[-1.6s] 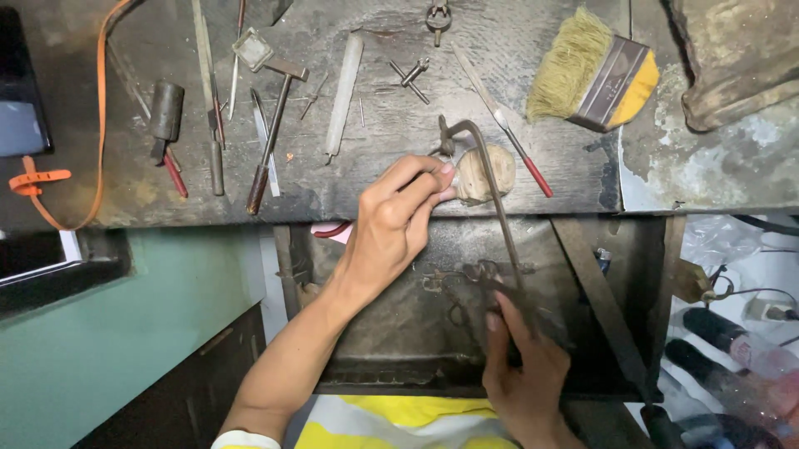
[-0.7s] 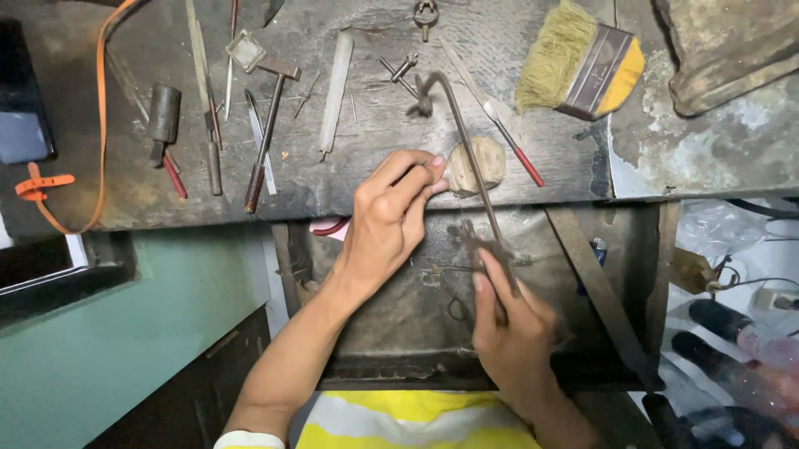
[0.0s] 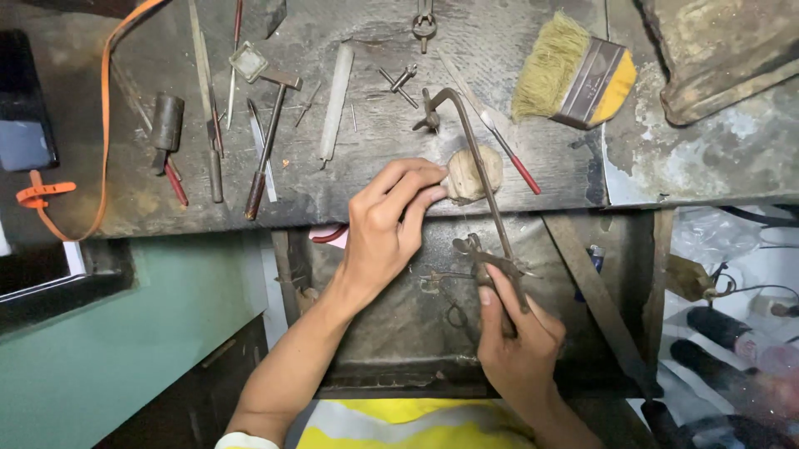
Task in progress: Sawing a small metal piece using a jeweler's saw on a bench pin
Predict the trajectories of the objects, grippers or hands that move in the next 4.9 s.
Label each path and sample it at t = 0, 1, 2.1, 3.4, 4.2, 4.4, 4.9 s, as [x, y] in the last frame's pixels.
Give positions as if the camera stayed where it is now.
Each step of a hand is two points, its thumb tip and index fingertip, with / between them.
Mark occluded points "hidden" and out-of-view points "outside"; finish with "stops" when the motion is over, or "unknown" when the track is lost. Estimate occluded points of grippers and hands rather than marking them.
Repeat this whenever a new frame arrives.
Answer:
jeweler's saw: [489, 197] [481, 202] [488, 202] [485, 203] [476, 183] [482, 194] [480, 209]
left hand: [439, 185]/[443, 177] [438, 182]/[436, 189] stops
right hand: [487, 292]/[491, 269] [487, 293]/[487, 266] [490, 292]/[495, 266] [487, 294]/[489, 271] [477, 278]/[476, 251] [480, 285]/[484, 259] [479, 298]/[480, 273]

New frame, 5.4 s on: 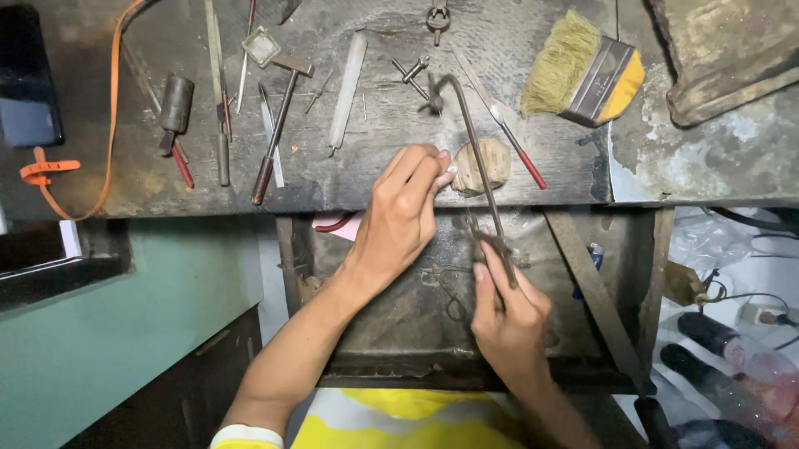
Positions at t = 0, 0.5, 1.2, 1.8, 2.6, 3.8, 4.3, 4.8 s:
jeweler's saw: [486, 183] [490, 212] [496, 214] [653, 159] [630, 167] stops
left hand: [438, 171]/[442, 179] [435, 171]/[434, 186] [439, 172]/[435, 185] [446, 188]/[445, 166] [442, 182]/[430, 176] [443, 184]/[435, 178] [439, 180]/[427, 169] [434, 175]/[442, 158]
right hand: [481, 269]/[482, 243] [483, 299]/[488, 272] [487, 299]/[493, 275] [551, 234]/[597, 191] [544, 237]/[584, 204] stops

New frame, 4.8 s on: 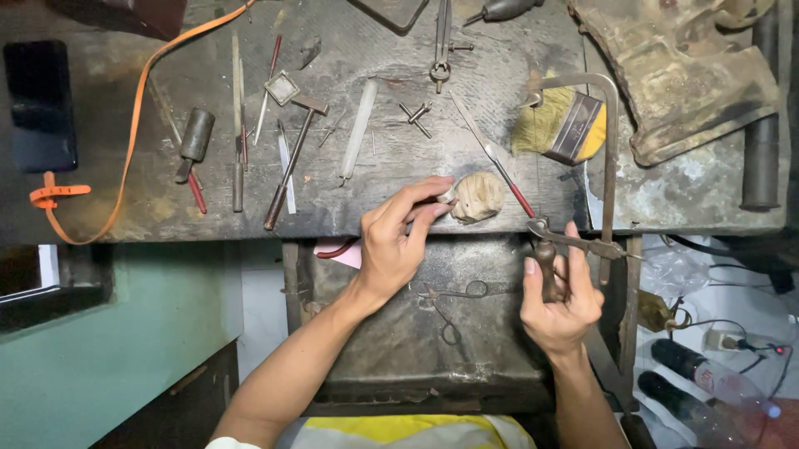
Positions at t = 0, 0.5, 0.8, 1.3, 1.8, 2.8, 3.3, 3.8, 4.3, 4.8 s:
jeweler's saw: [607, 197] [605, 198] [603, 202] [478, 229] [463, 225] [456, 202] [479, 229] [462, 192] [489, 206] [493, 191]
left hand: [439, 202]/[447, 187] [442, 199]/[449, 180] [452, 200]/[446, 190] [435, 199]/[441, 196] stops
right hand: [534, 261]/[570, 231] [537, 265]/[573, 234] [535, 280]/[576, 245] [486, 301]/[490, 320] [471, 294]/[474, 292] [471, 272]/[469, 268] [495, 312]/[494, 292] [481, 273]/[477, 245] [494, 292]/[498, 272] [482, 276]/[482, 250]

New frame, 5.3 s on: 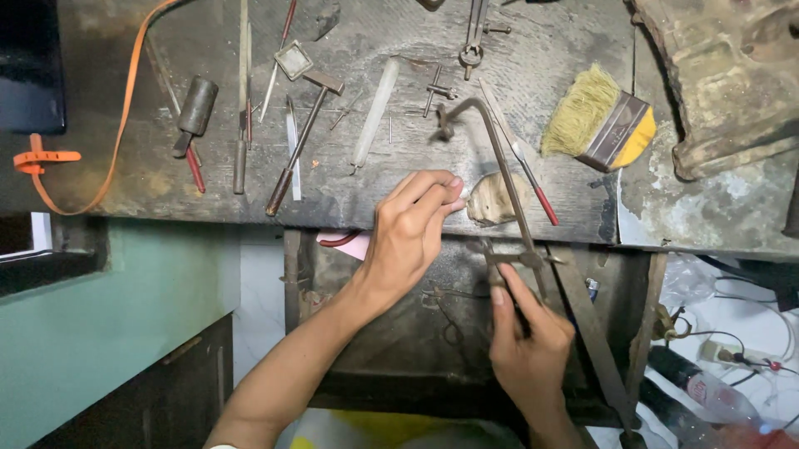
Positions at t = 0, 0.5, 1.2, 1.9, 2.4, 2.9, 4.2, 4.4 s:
jeweler's saw: [513, 200] [514, 233] [515, 231] [502, 199] [492, 186] [510, 239] [499, 217] [497, 216]
right hand: [498, 294]/[503, 266] [509, 324]/[513, 294] [517, 322]/[522, 297] [493, 290]/[501, 263] [491, 282]/[495, 257] [510, 327]/[513, 299] [497, 300]/[503, 275] [498, 301]/[504, 276]

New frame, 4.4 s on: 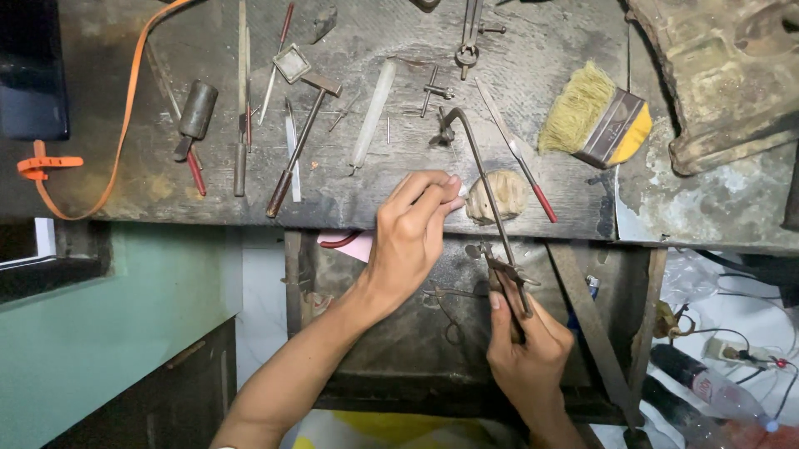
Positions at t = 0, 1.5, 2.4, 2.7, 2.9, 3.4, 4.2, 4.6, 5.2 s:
jeweler's saw: [496, 215] [524, 223] [488, 220] [475, 221] [460, 231] [459, 229] [464, 217] [479, 232] [497, 227]
left hand: [446, 197]/[455, 196] [448, 198]/[453, 203] [453, 194]/[459, 197] [450, 194]/[457, 200] [439, 194]/[454, 200] [444, 192]/[459, 197] [441, 194]/[448, 211] [450, 194]/[458, 198] [450, 195]/[459, 198]
right hand: [497, 299]/[503, 274] [521, 316]/[526, 291] [486, 301]/[490, 284] [480, 301]/[481, 289] [484, 307]/[489, 281] [488, 302]/[490, 273] [486, 293]/[486, 262] [489, 316]/[493, 289] [499, 310]/[508, 290]

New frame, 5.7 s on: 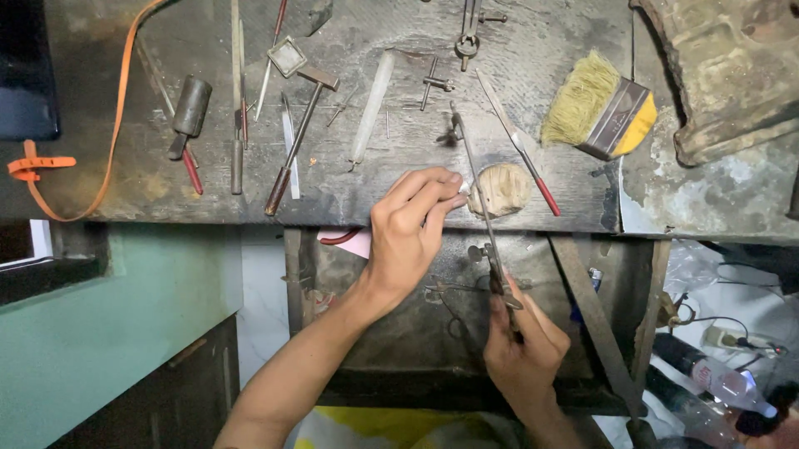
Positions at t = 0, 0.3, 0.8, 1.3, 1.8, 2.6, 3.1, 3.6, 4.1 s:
jeweler's saw: [484, 215] [478, 212] [486, 237] [472, 198] [489, 218] [482, 217] [479, 210] [503, 220] [497, 217]
right hand: [496, 302]/[504, 277] [494, 295]/[498, 268] [514, 324]/[511, 285] [505, 280]/[499, 249] [511, 303]/[514, 273] [500, 297]/[504, 273] [497, 293]/[497, 268] [503, 302]/[505, 282] [496, 297]/[491, 280]

